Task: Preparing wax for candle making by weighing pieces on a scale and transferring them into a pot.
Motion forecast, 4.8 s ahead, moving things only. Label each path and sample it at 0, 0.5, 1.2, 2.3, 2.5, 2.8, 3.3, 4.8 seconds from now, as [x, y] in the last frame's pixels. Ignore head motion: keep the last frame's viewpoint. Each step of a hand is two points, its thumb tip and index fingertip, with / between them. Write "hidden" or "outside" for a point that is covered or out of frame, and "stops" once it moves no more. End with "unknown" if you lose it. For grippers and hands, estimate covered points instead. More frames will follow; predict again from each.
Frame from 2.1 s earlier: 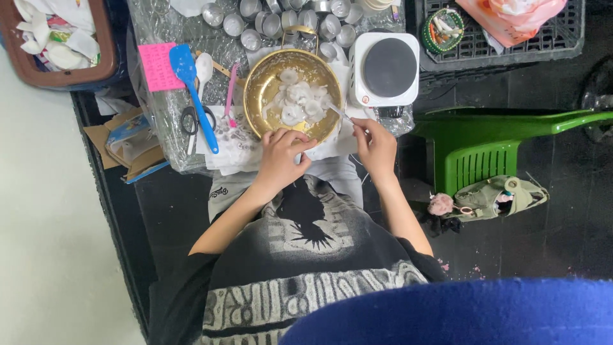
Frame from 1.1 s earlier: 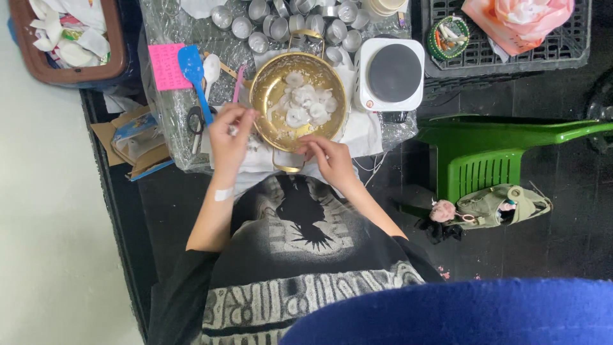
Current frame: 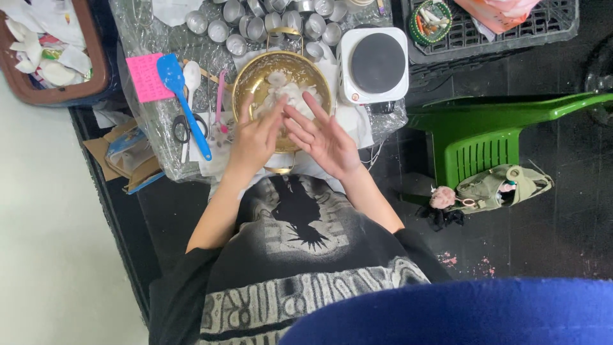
gold pot with wax pieces: [283, 101] [283, 101] [282, 100] [397, 55] stops
left hand: [279, 123]/[285, 96] [254, 122]/[261, 110] [248, 132]/[236, 98] [280, 137]/[273, 113] [281, 139]/[277, 116] [282, 141]/[281, 122] [317, 158]/[327, 132] [291, 148]/[287, 135]
right hand: [334, 115]/[304, 95] [340, 133]/[343, 125] [314, 137]/[323, 134] [413, 103]/[418, 103] [409, 101]/[413, 102] [411, 108]/[407, 114] [309, 132]/[279, 126] [330, 139]/[326, 130]

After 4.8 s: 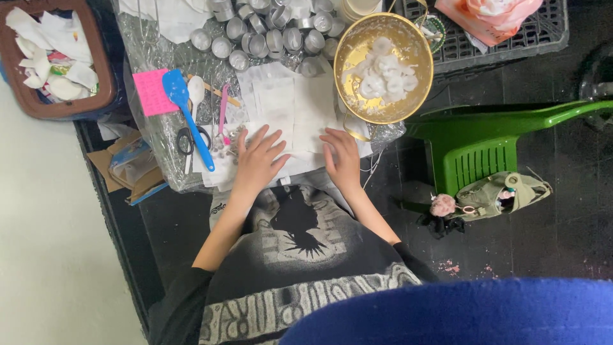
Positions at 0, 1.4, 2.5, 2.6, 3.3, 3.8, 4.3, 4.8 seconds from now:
metal tweezers: [337, 117] [339, 139] [234, 112] [220, 112] [209, 100] stops
left hand: [288, 158]/[284, 145] [325, 164]/[329, 144] [240, 128]/[237, 125] [224, 123]/[220, 121] [231, 116]/[218, 109] [299, 154]/[295, 137] [309, 136]/[312, 129] [309, 136]/[310, 119]
right hand: [325, 148]/[321, 140] [347, 155]/[352, 150] [320, 149]/[321, 135] [322, 149]/[321, 138] [328, 146]/[325, 137] [341, 140]/[328, 135] [337, 141]/[331, 126] [342, 136]/[340, 126]

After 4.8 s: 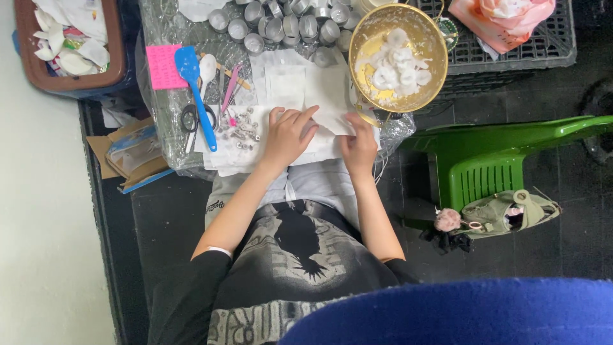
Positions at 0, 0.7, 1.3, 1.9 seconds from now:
white paper towel sheet: [328, 99] [324, 94] [320, 88] [320, 88]
left hand: [315, 129]/[317, 112] [308, 135]/[311, 127] [217, 104]/[212, 100] [202, 96]/[187, 88]
right hand: [347, 131]/[346, 120] [320, 119]/[315, 101] [304, 109]/[301, 98] [309, 108]/[307, 96]

